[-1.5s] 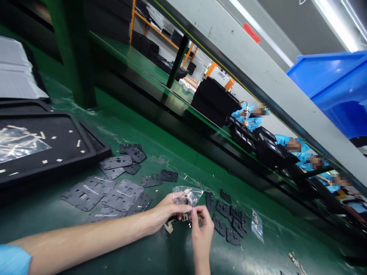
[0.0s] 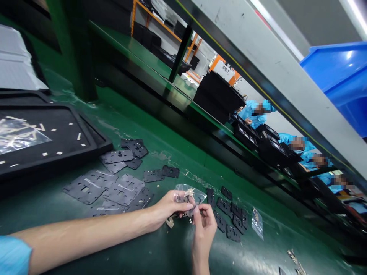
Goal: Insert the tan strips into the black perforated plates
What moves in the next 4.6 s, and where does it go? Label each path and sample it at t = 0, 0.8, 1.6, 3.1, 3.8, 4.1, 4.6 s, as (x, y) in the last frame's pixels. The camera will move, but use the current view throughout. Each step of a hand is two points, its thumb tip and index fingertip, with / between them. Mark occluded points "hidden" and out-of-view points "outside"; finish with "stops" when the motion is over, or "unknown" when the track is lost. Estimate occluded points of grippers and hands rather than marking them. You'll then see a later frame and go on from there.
clear plastic bag: (190, 196) (190, 196) (186, 201) (196, 210) (197, 204) (207, 207) (207, 221)
left hand: (194, 205)/(193, 206) (196, 205)/(191, 205) (195, 207)/(192, 208) (193, 210)/(197, 205) (195, 211)/(198, 204) (194, 213)/(190, 212) (190, 211)/(191, 214)
right hand: (198, 209)/(196, 212) (196, 209)/(194, 212) (196, 210)/(193, 217) (212, 213)/(210, 223) (204, 207)/(201, 216) (219, 209)/(215, 220) (221, 220)/(221, 236)

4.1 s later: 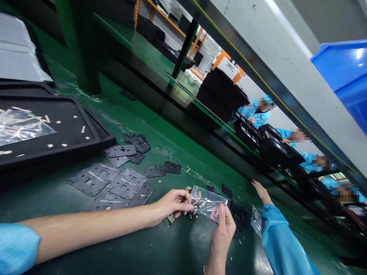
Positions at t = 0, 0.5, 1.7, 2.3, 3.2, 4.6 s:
clear plastic bag: (208, 204) (208, 217) (201, 206) (199, 208) (193, 202) (191, 198)
left hand: (195, 209)/(191, 207) (191, 207)/(192, 210) (193, 201)/(185, 192) (194, 193)/(200, 210) (198, 203)/(195, 203) (197, 194)/(194, 198)
right hand: (220, 206)/(215, 217) (222, 217)/(222, 232) (219, 206)/(216, 212) (216, 206)/(211, 213) (201, 209)/(199, 215) (202, 206)/(201, 206)

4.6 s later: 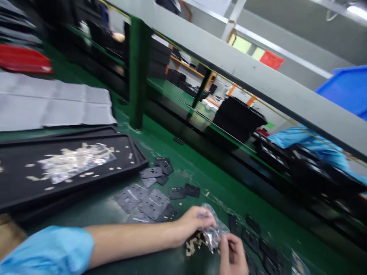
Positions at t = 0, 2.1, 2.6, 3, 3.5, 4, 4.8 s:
clear plastic bag: (212, 227) (197, 218) (101, 155) (100, 161) stops
black perforated plate: (178, 141) (178, 141) (178, 141) (178, 141) (178, 141) (201, 158) (169, 237)
left hand: (218, 223)/(216, 227) (188, 199)/(188, 192) (93, 165)/(102, 147) (113, 178)/(117, 156) (191, 160)/(196, 152) (199, 157)/(197, 154) (167, 244)/(169, 225)

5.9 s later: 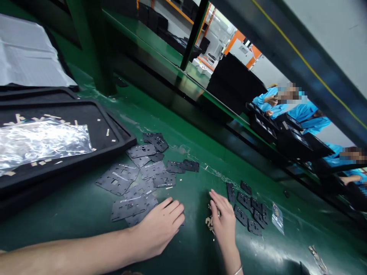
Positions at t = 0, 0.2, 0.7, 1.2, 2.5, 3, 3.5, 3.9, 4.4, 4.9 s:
small tan strip: hidden hidden hidden hidden (212, 206) (208, 193) stops
left hand: (179, 227)/(179, 220) (179, 212)/(178, 208) (206, 210)/(206, 209) (213, 207)/(213, 205) (209, 203)/(206, 207) (211, 192)/(208, 197) (206, 188)/(204, 195) (207, 189)/(203, 197) (207, 190)/(204, 193) (208, 189)/(204, 193)
right hand: (214, 203)/(210, 192) (221, 191)/(218, 185) (229, 188)/(219, 192) (224, 192)/(218, 194) (218, 206)/(217, 211) (211, 195)/(209, 195) (210, 190)/(208, 190) (208, 192)/(206, 191) (209, 192)/(207, 194) (207, 193)/(206, 195)

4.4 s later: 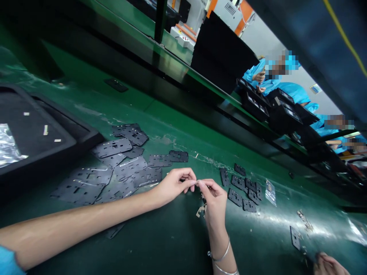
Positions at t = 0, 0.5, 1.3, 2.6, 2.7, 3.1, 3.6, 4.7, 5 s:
small tan strip: (197, 182) (196, 182) (197, 179) (196, 175) (195, 175) (194, 173) (193, 171) (191, 178) (192, 182)
left hand: (198, 182)/(195, 185) (198, 181)/(194, 185) (199, 177)/(196, 181) (194, 175)/(193, 179) (193, 174)/(192, 178) (193, 173)/(191, 177) (193, 172)/(192, 176) (195, 174)/(189, 181) (196, 178)/(191, 185)
right hand: (200, 183)/(198, 185) (198, 184)/(198, 186) (212, 192)/(210, 192) (205, 178)/(202, 175) (202, 181)/(199, 175) (199, 179)/(200, 169) (207, 176)/(205, 170) (200, 181)/(197, 178) (196, 185)/(194, 186)

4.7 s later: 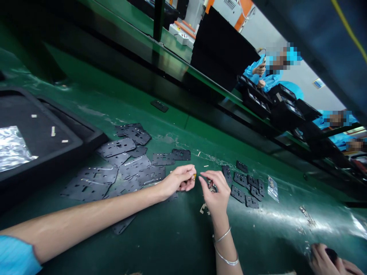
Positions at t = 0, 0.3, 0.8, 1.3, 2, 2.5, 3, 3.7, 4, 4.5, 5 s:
black perforated plate: (181, 154) (181, 154) (185, 155) (194, 174) (201, 186) (200, 185) (200, 185) (200, 186) (201, 186) (204, 188) (202, 179)
small tan strip: (195, 176) (196, 180) (204, 177) (207, 176) (209, 178) (209, 179) (209, 180) hidden hidden hidden hidden
left hand: (199, 172)/(193, 178) (200, 175)/(195, 183) (186, 163)/(190, 160) (197, 167)/(194, 164) (203, 182)/(200, 180) (203, 180)/(201, 178) (203, 181)/(201, 178) (203, 181)/(202, 179) (205, 181)/(202, 179) (209, 187)/(208, 177) (201, 185)/(214, 171)
right hand: (203, 178)/(201, 176) (200, 183)/(197, 183) (206, 180)/(205, 182) (209, 177)/(209, 179) (211, 180)/(212, 181) (211, 179)/(212, 181) (211, 179)/(211, 180) (211, 179)/(211, 180) (214, 178)/(213, 178) (214, 183)/(213, 185) (209, 186)/(209, 187)

